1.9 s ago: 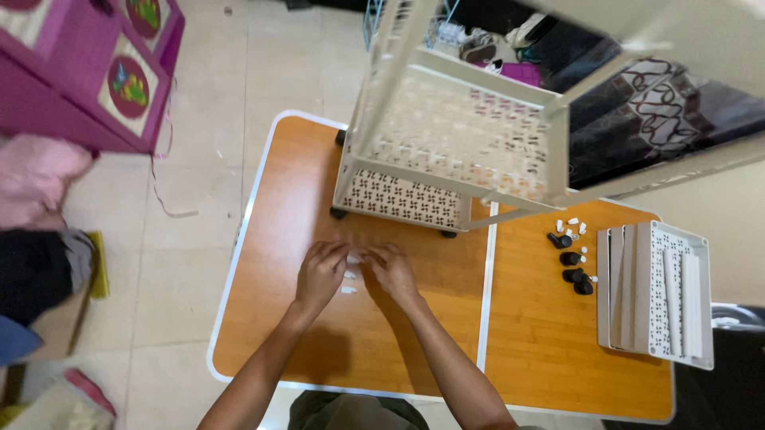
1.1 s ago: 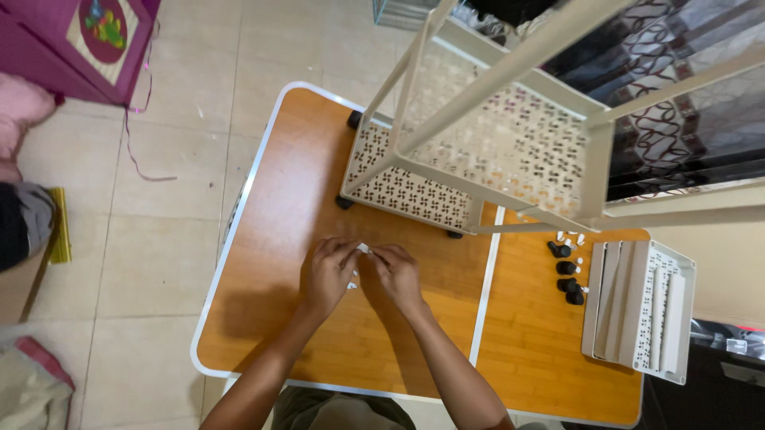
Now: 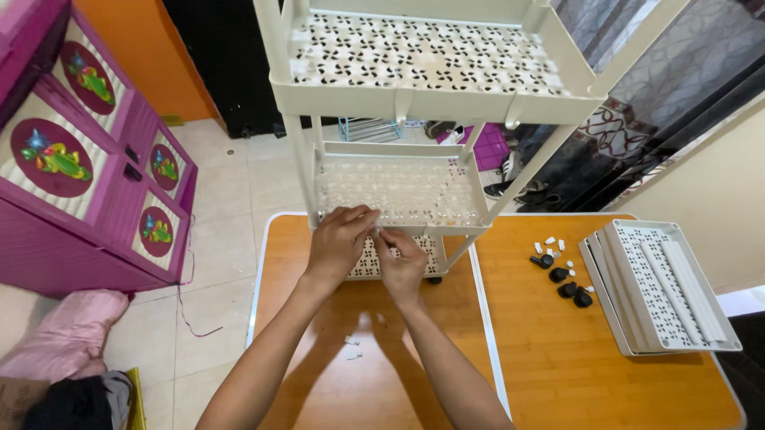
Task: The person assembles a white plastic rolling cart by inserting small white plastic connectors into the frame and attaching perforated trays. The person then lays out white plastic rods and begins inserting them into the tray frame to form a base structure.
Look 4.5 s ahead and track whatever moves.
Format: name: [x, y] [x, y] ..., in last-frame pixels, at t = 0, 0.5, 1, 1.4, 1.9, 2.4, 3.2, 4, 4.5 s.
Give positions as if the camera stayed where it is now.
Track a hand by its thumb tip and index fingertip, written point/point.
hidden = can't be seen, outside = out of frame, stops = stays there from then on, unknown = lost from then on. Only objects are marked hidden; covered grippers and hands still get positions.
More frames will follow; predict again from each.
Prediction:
small white plastic hook: [378, 231] [373, 233] [374, 235] [368, 239] hidden hidden [331, 242] stops
small white plastic hook: [351, 340] [351, 340] [351, 340] [351, 340] [351, 340] [351, 340] [338, 339] [352, 341] [420, 311]
left hand: [368, 228]/[376, 213] [367, 232]/[374, 219] [361, 238]/[374, 218] [362, 238]/[370, 222] [362, 240]/[369, 225] [343, 278]/[350, 252] [336, 372]/[328, 357] [357, 363]/[347, 345] [434, 354]/[423, 329]
right hand: [377, 236]/[381, 228] [372, 242]/[376, 237] [375, 243]/[378, 232] [372, 249]/[372, 237] [411, 240]/[421, 221] [399, 272]/[409, 247] [343, 349]/[342, 343] [362, 347]/[358, 348] [441, 325]/[426, 321]

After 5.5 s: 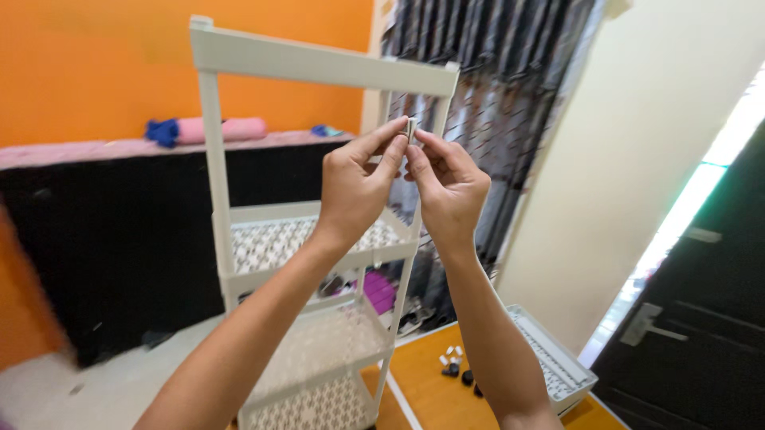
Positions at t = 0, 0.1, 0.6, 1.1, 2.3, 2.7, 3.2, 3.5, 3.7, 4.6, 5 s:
small white plastic hook: [410, 129] [417, 112] [426, 60] [427, 45] [411, 64] [358, 99] stops
left hand: [403, 142]/[404, 116] [413, 133]/[417, 110] [440, 103]/[440, 78] [462, 101]/[455, 61] [429, 122]/[428, 86] [415, 188]/[415, 152] [339, 359]/[342, 328] outside/[300, 428] outside outside outside
right hand: [412, 151]/[417, 132] [423, 133]/[428, 115] [450, 80]/[454, 64] [460, 55]/[464, 44] [436, 83]/[444, 68] [425, 161]/[433, 128] [353, 331]/[348, 314] outside/[306, 418] outside outside outside

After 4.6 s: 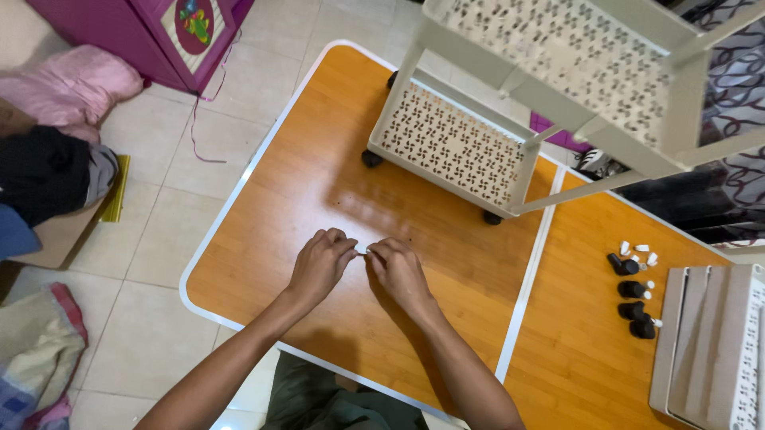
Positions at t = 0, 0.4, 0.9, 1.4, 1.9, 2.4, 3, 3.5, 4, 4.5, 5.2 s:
small white plastic hook: [361, 252] [387, 233] [520, 206] outside hidden hidden hidden hidden hidden hidden hidden
left hand: [354, 253]/[355, 244] [375, 237]/[382, 218] [511, 221]/[539, 182] outside unknown
right hand: [371, 255]/[370, 250] [394, 246]/[394, 236] [527, 230]/[520, 207] outside unknown

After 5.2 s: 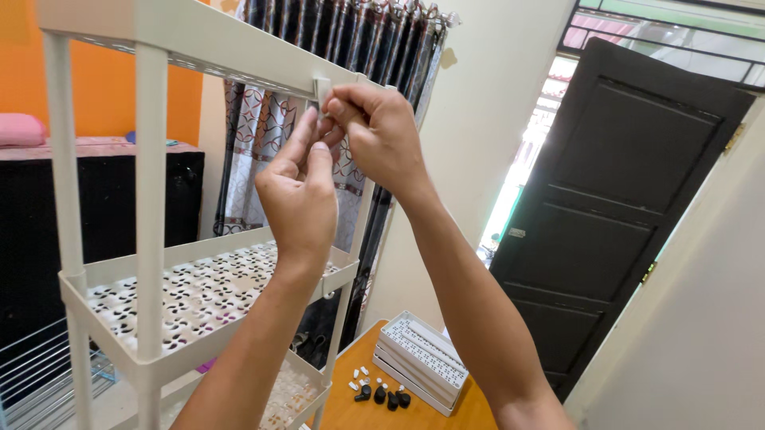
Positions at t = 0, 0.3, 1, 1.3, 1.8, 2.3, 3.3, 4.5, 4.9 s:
small white plastic hook: [323, 94] [336, 74] [319, 67] [318, 74] [296, 95] [238, 105] hidden hidden hidden
left hand: [320, 143]/[312, 103] [328, 145]/[323, 105] [332, 150]/[322, 106] [336, 147]/[316, 96] [306, 161]/[292, 112] [231, 177]/[217, 136] outside outside outside
right hand: [329, 102]/[323, 109] [343, 87]/[337, 88] [330, 71]/[324, 84] [327, 81]/[322, 89] [311, 113]/[302, 109] [314, 144]/[303, 120] [477, 420]/[469, 408] outside [547, 412]/[539, 409]

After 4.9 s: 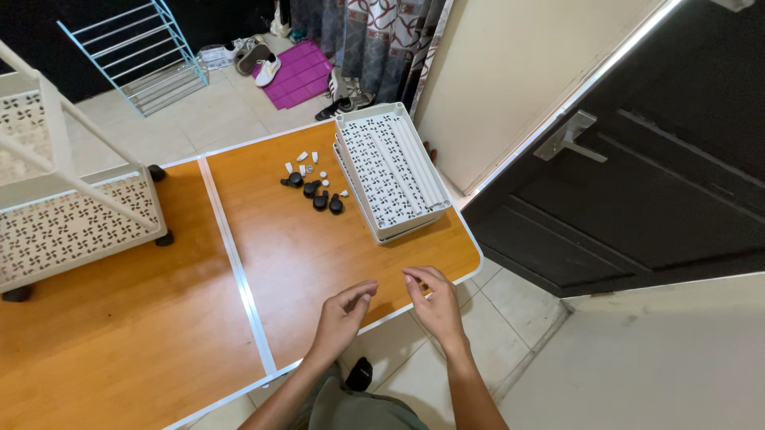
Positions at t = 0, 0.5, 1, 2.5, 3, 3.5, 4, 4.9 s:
white perforated tray: [393, 168] [393, 168] [393, 168] [393, 168] [399, 173] [391, 178] [391, 175] [318, 222]
left hand: [366, 296]/[373, 286] [373, 248]/[379, 239] [376, 216]/[380, 208] [339, 202]/[339, 195] [369, 187]/[363, 170] [391, 184]/[377, 162] [391, 187]/[381, 169] [311, 249]/[300, 231]
right hand: [408, 277]/[405, 269] [407, 232]/[405, 225] [409, 201]/[409, 196] [355, 193]/[356, 180] [379, 179]/[385, 166] [403, 177]/[415, 151] [398, 185]/[413, 153] [324, 244]/[337, 209]

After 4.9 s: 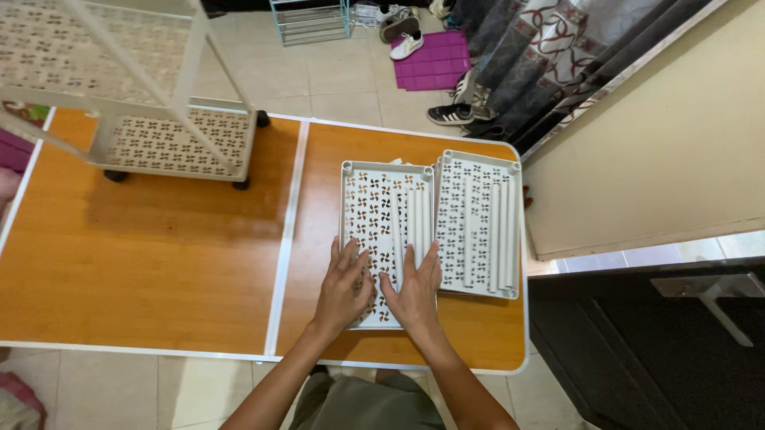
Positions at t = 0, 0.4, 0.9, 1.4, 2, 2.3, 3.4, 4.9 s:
white perforated tray: [387, 245] [327, 269] [316, 272] [315, 274] [315, 284] stops
white plastic rod: [397, 241] [397, 241] [397, 241] [397, 241] [323, 272] [349, 272] [387, 390] [404, 326]
left hand: [368, 276]/[367, 253] [301, 295]/[303, 277] [286, 297]/[291, 281] [296, 306]/[301, 286] [322, 316]/[317, 290] [346, 295]/[331, 265] outside/[393, 428] [357, 320]/[355, 310]
right hand: [382, 275]/[412, 246] [321, 299]/[348, 273] [311, 304]/[332, 281] [315, 301]/[332, 293] [334, 305]/[344, 301] [364, 318]/[371, 313] [380, 377]/[377, 359] [400, 324]/[401, 311]

